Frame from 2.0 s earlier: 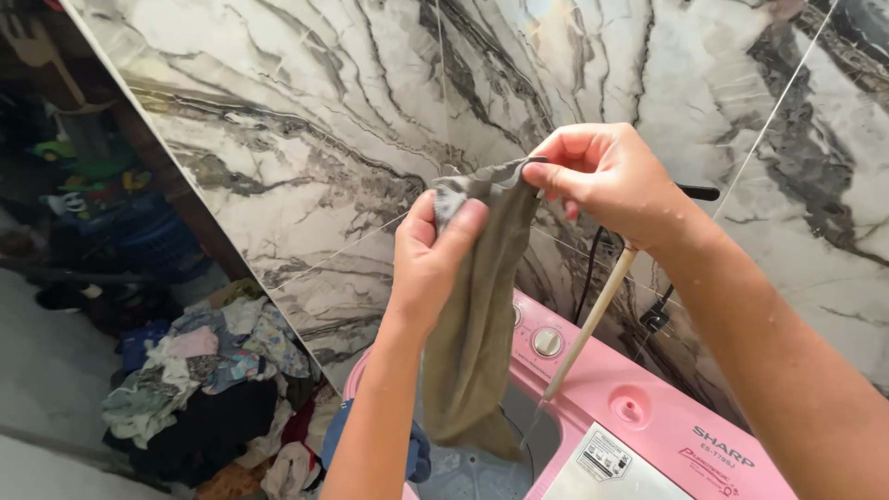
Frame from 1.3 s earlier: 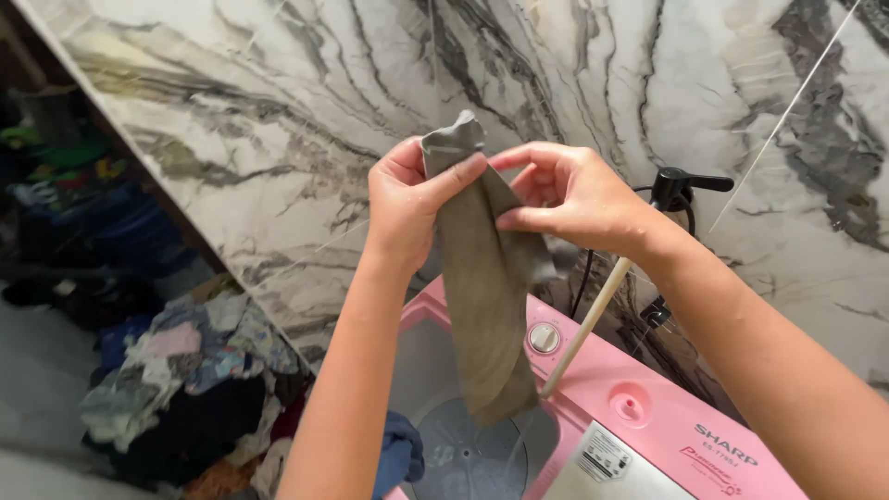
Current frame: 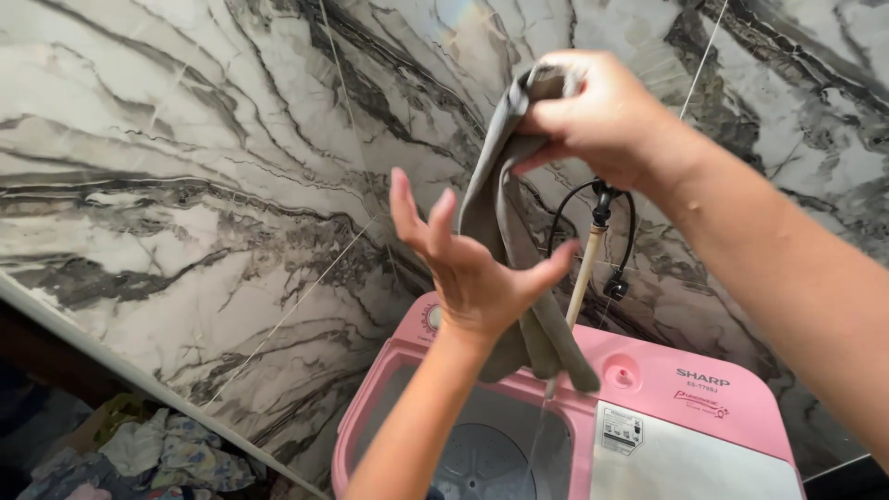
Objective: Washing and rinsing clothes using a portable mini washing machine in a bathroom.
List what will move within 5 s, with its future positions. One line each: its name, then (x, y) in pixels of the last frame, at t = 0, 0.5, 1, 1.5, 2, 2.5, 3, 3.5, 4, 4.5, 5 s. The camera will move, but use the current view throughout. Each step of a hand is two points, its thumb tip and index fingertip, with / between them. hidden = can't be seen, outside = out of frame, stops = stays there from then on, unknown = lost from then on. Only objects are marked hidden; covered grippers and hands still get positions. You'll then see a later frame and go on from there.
grey cloth: (511, 222) (733, 155) (687, 169) (674, 158) (654, 236) (606, 243) (654, 216) stops
black power cord with plug: (581, 194) (581, 194) (581, 194) (581, 194) (581, 194) (581, 194) (581, 194) (730, 33) (757, 23) (770, 33) outside
left hand: (573, 228)/(457, 183) (589, 175)/(626, 141) (659, 137)/(681, 102) (632, 159)/(637, 144) (625, 162)/(611, 184) (619, 192)/(609, 202) (605, 175)/(608, 174) (620, 157)/(646, 146) (646, 179)/(651, 160) (644, 155)/(658, 99) (676, 29)/(688, 37)
right hand: (524, 108)/(514, 96) (867, 108)/(856, 81) (727, 166)/(704, 158) (708, 153)/(706, 138) (699, 208)/(673, 220) (662, 241)/(663, 243) (712, 179)/(720, 178) (710, 132)/(707, 119) (731, 116)/(738, 103) (764, 92)/(759, 86) (786, 17)/(786, 22)

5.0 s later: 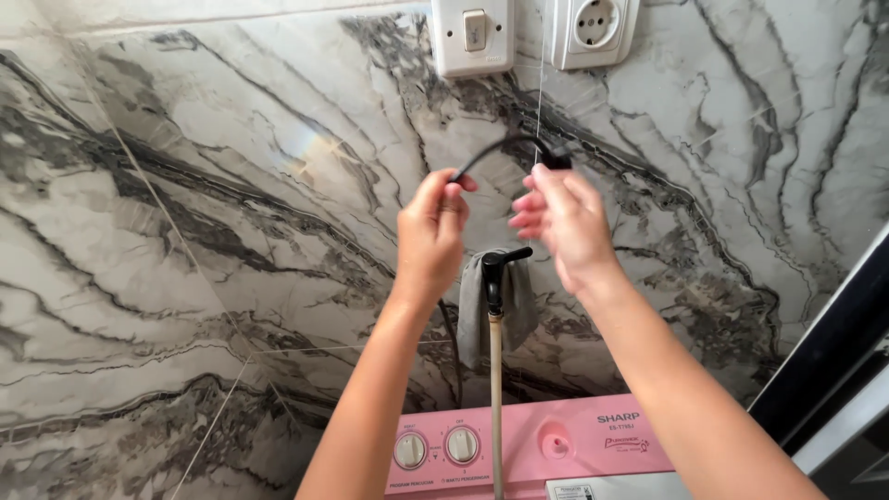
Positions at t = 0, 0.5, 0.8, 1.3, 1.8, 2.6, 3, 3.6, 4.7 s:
black power cord with plug: (493, 146) (552, 136) (571, 135) (576, 167) (573, 175) (477, 334) stops
pink twin-tub washing machine: (528, 453) (528, 453) (528, 453) (528, 453) (528, 453) (528, 453) (528, 453) (528, 453) outside
left hand: (454, 186)/(469, 188) (494, 181)/(502, 184) (516, 166)/(517, 162) (529, 173)/(531, 166) (534, 171)/(537, 165) (462, 378)/(465, 368) outside outside outside
right hand: (539, 166)/(543, 166) (615, 79)/(626, 63) (623, 49)/(688, 4) (603, 64)/(625, 37) (606, 60)/(654, 46) (528, 332)/(538, 327) outside outside outside

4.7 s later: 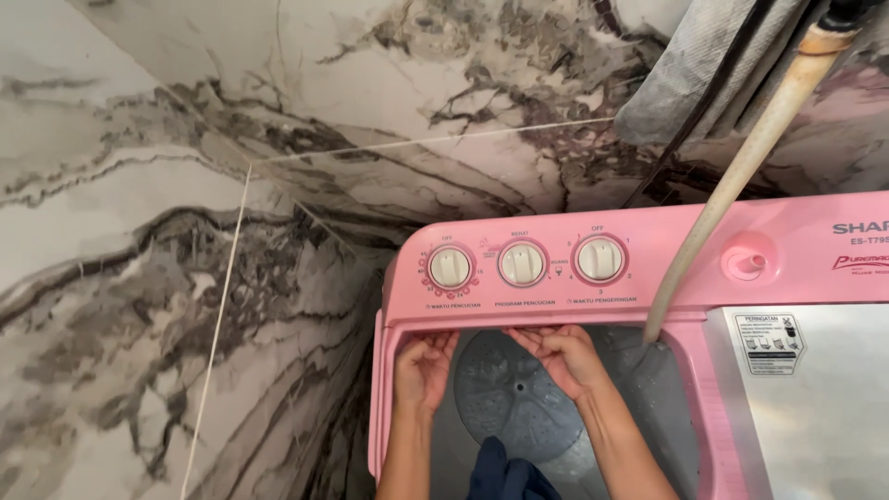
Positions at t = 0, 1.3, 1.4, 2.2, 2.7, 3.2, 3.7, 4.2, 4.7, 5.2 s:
blue garment: (506, 476) (506, 476) (506, 476) (506, 476) outside outside outside outside outside hidden
pink twin-tub washing machine: (667, 354) (683, 383) (696, 385) (700, 370) (684, 371) stops
left hand: (433, 346)/(435, 339) outside outside outside outside/(524, 472) outside/(508, 485) outside outside outside outside
right hand: (544, 348)/(524, 328) outside outside outside (573, 469)/(572, 446) outside/(529, 498) outside outside outside outside

